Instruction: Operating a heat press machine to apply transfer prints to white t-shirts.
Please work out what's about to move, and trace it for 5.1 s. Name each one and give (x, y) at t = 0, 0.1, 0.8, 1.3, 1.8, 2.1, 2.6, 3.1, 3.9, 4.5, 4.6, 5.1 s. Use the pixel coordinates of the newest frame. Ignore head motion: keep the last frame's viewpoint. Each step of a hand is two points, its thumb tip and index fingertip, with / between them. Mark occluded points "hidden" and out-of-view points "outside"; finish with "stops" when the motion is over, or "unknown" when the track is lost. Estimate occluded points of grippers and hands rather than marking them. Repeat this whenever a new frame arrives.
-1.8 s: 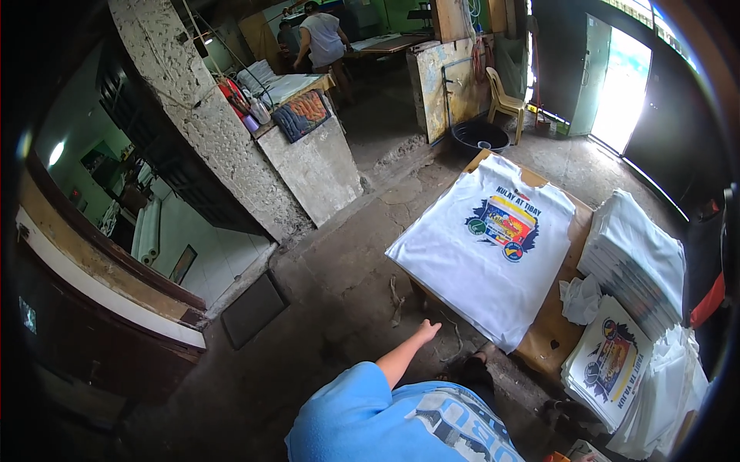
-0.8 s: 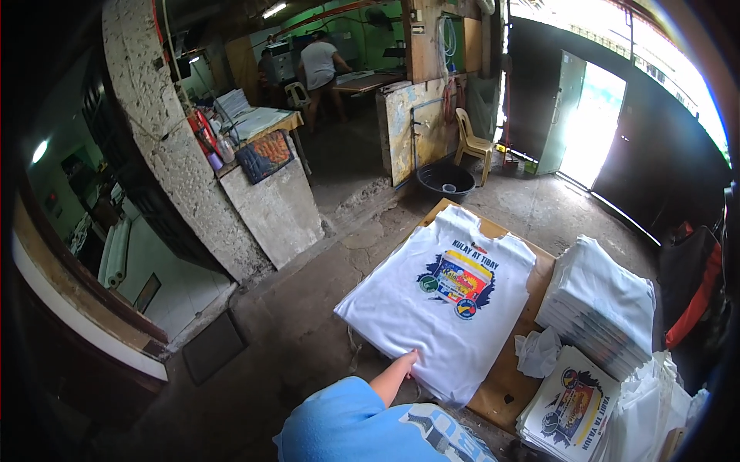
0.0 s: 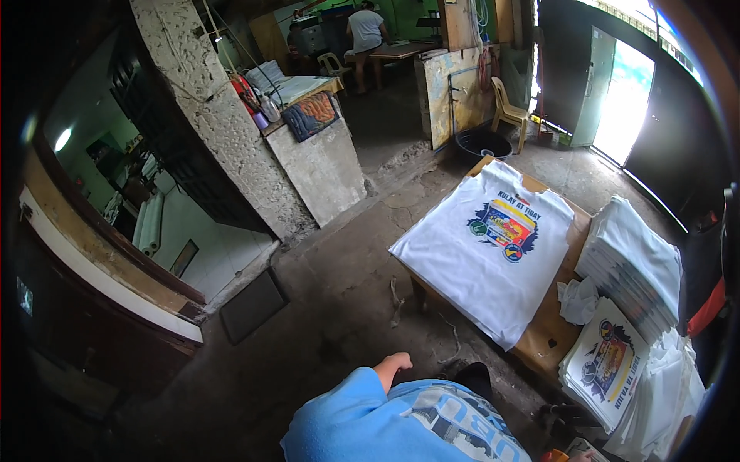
left hand: (410, 367)/(405, 369) (408, 359)/(405, 360) (416, 367)/(415, 367) (413, 365)/(410, 367) (414, 359)/(412, 359) (423, 370)/(422, 370) (418, 365)/(416, 366) (423, 362)/(422, 361) (416, 367)/(416, 364) (415, 370)/(415, 369) (419, 368)/(418, 368) (431, 346)/(431, 330)

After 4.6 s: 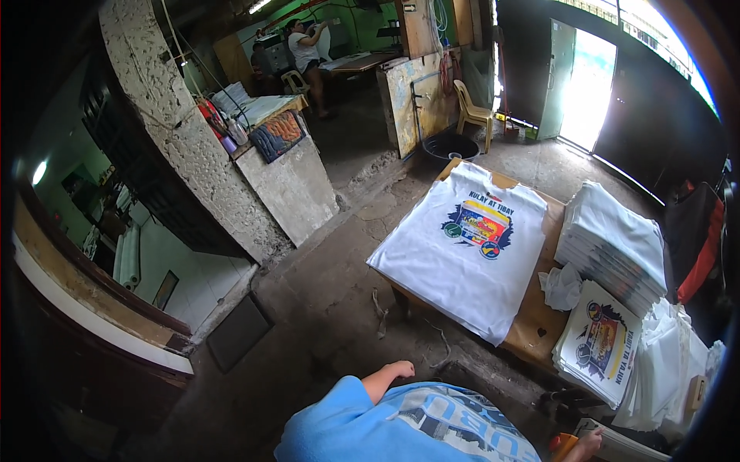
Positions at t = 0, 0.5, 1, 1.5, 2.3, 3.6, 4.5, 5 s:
left hand: (411, 375)/(411, 375) (421, 352)/(418, 336) (454, 346)/(463, 316) (447, 348)/(463, 319) (449, 330)/(457, 306) unknown

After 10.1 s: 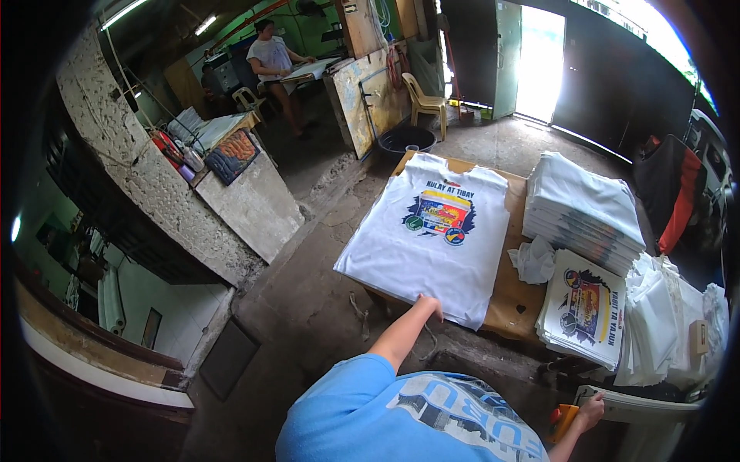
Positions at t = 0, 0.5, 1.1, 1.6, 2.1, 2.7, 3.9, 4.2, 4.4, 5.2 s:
left hand: (443, 323)/(434, 308) (438, 322)/(433, 313) (438, 325)/(430, 313) (429, 329)/(428, 310) (433, 324)/(433, 308) stops

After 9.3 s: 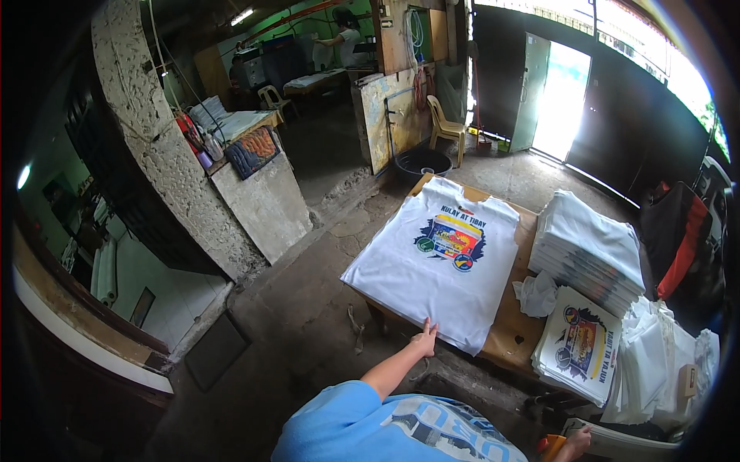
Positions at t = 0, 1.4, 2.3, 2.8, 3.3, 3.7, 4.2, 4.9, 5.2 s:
left hand: (429, 354)/(435, 323) (432, 350)/(441, 322) (440, 365)/(440, 357) (449, 360)/(443, 359) (462, 342)/(459, 343) (412, 392)/(412, 390) (407, 385)/(408, 385) (374, 414)/(373, 413) (393, 414)/(392, 414)
right hand: (592, 421)/(582, 434) (591, 425)/(582, 439) (591, 422)/(581, 433) (590, 430)/(579, 440) (590, 427)/(579, 437) (590, 428)/(578, 438) (588, 426)/(576, 435) outside outside

